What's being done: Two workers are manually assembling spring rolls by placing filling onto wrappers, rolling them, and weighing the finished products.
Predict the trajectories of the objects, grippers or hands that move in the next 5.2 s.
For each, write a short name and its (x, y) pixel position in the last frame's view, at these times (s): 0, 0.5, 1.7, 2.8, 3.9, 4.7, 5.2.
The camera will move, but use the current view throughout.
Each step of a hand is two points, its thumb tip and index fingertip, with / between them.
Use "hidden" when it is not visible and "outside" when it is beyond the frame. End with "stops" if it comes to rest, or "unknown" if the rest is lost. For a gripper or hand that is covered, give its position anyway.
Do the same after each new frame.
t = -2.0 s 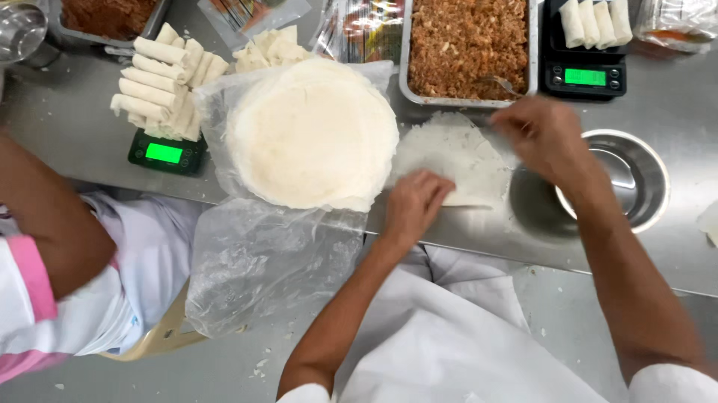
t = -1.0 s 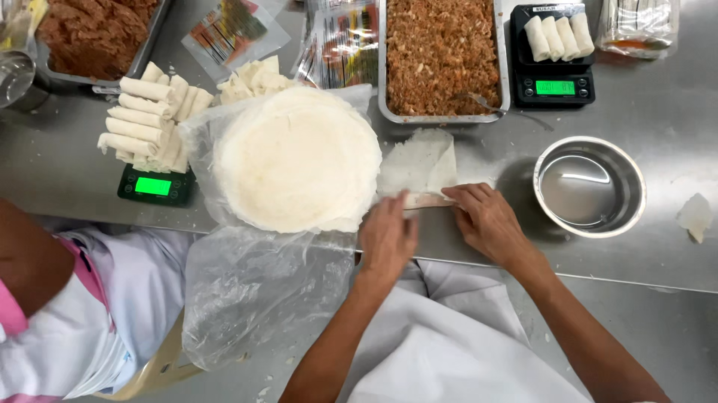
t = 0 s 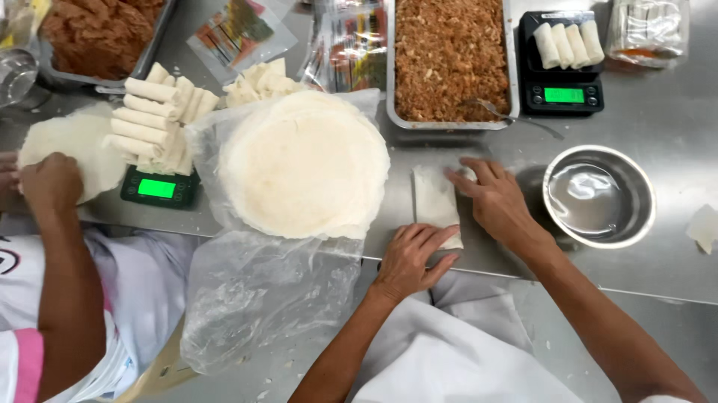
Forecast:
spring roll wrapper rolled around filling: (438, 208) (442, 208) (437, 185) (583, 53) (600, 70) stops
spring roll wrapper rolled around filling: hidden hidden hidden hidden (333, 141) (295, 131) (454, 195)
few layered round pastry wrappers: hidden hidden hidden hidden (333, 141) (295, 131) (454, 195)
left hand: (457, 257)/(460, 226) (437, 240)/(445, 233) (429, 193)/(428, 188) (525, 113)/(516, 75) (387, 210)/(365, 174) (317, 169)/(313, 130) (378, 182)/(385, 165)
right hand: (479, 187)/(445, 173) (457, 213)/(451, 197) (447, 199)/(439, 194) (545, 113)/(543, 103) (630, 75)/(637, 50) (350, 149)/(324, 128) (485, 199)/(474, 172)

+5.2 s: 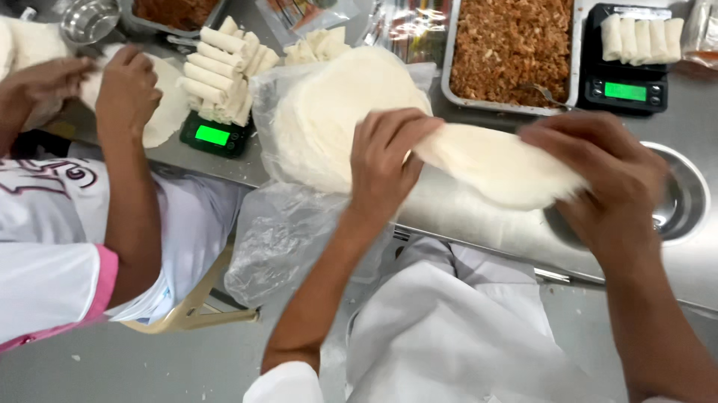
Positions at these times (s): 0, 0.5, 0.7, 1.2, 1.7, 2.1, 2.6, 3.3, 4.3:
spring roll wrapper rolled around filling: (499, 165) (499, 198) (501, 198) (503, 198) (500, 198) (505, 189) (509, 206) (489, 206) (490, 200)
few layered round pastry wrappers: (499, 165) (499, 198) (502, 197) (504, 198) (501, 198) (512, 193) (509, 210) (490, 210) (482, 206)
left hand: (432, 136)/(442, 118) (446, 210)/(440, 190) (452, 210)/(448, 195) (452, 203)/(452, 193) (463, 222)/(449, 193) (455, 226)/(453, 200) (462, 204)/(476, 190) (444, 210)/(477, 176) (463, 183)/(475, 148)
right hand: (535, 163)/(530, 135) (468, 224)/(473, 213) (466, 214)/(465, 213) (470, 218)/(465, 215) (470, 216)/(466, 215) (493, 198)/(487, 188) (474, 202)/(488, 171) (506, 184)/(499, 170) (495, 165)/(505, 158)

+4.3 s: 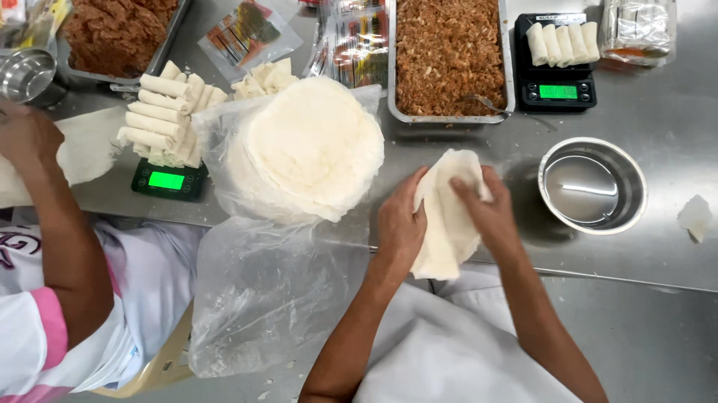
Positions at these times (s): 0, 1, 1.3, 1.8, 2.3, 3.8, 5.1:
metal fork: (507, 113) (507, 113) (507, 113) (509, 91) (463, 108) (515, 103) (515, 103)
spring roll wrapper rolled around filling: (451, 210) (448, 182) (451, 197) (449, 200) (447, 198) (441, 183) (440, 201)
few layered round pastry wrappers: (443, 218) (309, 152) stops
left hand: (420, 200)/(425, 165) (443, 221)/(436, 217) (441, 234)/(426, 228) (454, 269)/(436, 253) (459, 278)/(446, 249) (434, 193)/(435, 187) (449, 225)/(456, 219)
right hand: (447, 179)/(458, 170) (490, 195)/(485, 193) (546, 129)/(545, 115) (525, 101)/(505, 93) (480, 109)/(460, 103) (448, 206)/(438, 203) (465, 245)/(452, 235)

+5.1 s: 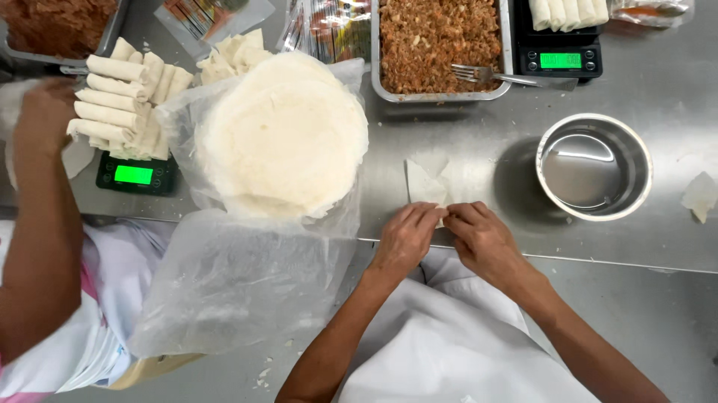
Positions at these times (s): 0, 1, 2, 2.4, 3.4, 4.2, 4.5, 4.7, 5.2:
spring roll wrapper rolled around filling: (429, 190) (433, 189) (435, 179) (431, 179) (433, 138) outside (595, 3) stops
thin round pastry wrapper: hidden hidden hidden hidden (283, 134) (280, 128) (446, 231) (417, 184) (435, 175)
few layered round pastry wrappers: (285, 139) (285, 139) (285, 139) (285, 139) (285, 139) (282, 132) (448, 231) (414, 183) (437, 174)
left hand: (438, 217)/(446, 210) (455, 238)/(452, 204) (433, 192)/(429, 192) (428, 191)/(428, 178) (428, 141)/(428, 111) (315, 161)/(312, 158) (426, 194)/(407, 166) (346, 200)/(320, 155) (394, 210)/(386, 194)
right hand: (456, 235)/(442, 226) (453, 164)/(417, 162) (445, 197)/(437, 189) (444, 182)/(436, 177) (437, 162)/(435, 131) outside (414, 185)/(401, 168) (477, 198)/(445, 192) (400, 231)/(405, 212)

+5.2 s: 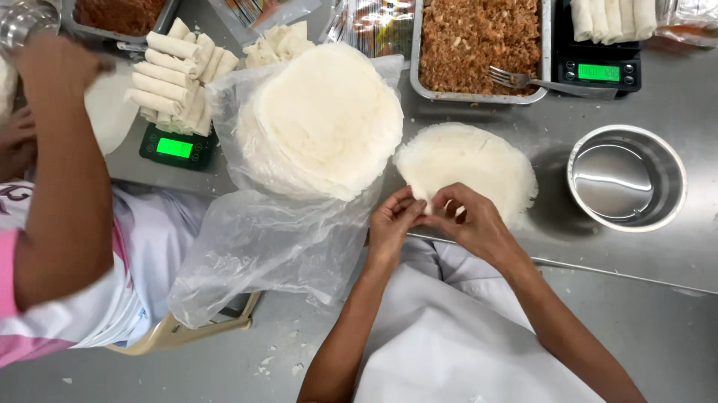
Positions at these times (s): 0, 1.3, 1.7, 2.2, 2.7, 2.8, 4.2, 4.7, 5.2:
thin round pastry wrapper: (467, 171) (477, 171) (470, 176) (459, 176) (467, 179) (470, 179) (472, 180) (467, 181) (468, 190)
few layered round pastry wrappers: (467, 171) (476, 171) (469, 176) (459, 177) (468, 179) (471, 180) (472, 181) (467, 181) (468, 191)
left hand: (422, 203)/(415, 187) (435, 197)/(437, 181) (417, 197)/(416, 185) (375, 209)/(374, 190) (408, 200)/(399, 180) (412, 201)/(405, 182) (423, 211)/(419, 189) (408, 197)/(403, 180) (431, 197)/(430, 185)
right hand: (426, 223)/(433, 205) (462, 184)/(462, 174) (435, 220)/(434, 212) (408, 218)/(410, 193) (427, 207)/(425, 201) (422, 210)/(421, 204) (431, 205)/(428, 203) (456, 195)/(454, 197) (451, 192)/(446, 190)

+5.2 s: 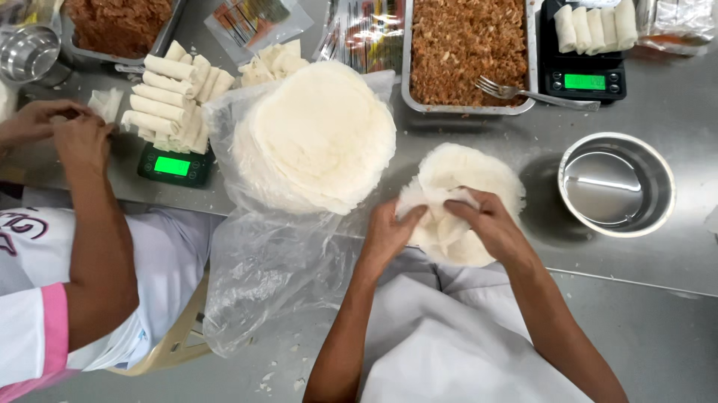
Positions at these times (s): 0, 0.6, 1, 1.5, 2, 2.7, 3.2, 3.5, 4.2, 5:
thin round pastry wrapper: (462, 201) (455, 213) (470, 192) (507, 194) (455, 175) (461, 172) (457, 174) (458, 171) (461, 184) (454, 199)
few layered round pastry wrappers: (462, 201) (452, 218) (417, 196) (313, 124) (314, 138) stops
left hand: (425, 209)/(425, 197) (413, 213)/(426, 178) (376, 179)/(379, 161) (298, 124)/(237, 94) (367, 199)/(405, 196) (398, 194)/(403, 178) (416, 208)/(408, 179) (415, 206)/(416, 190) (421, 200)/(422, 195) (428, 190)/(423, 171)
right hand: (445, 204)/(440, 202) (485, 207)/(457, 178) (498, 163)/(504, 166) (523, 179)/(511, 175) (529, 169)/(535, 147) (423, 199)/(421, 195) (427, 204)/(425, 205) (436, 199)/(433, 194) (430, 185)/(429, 176) (439, 187)/(432, 182)

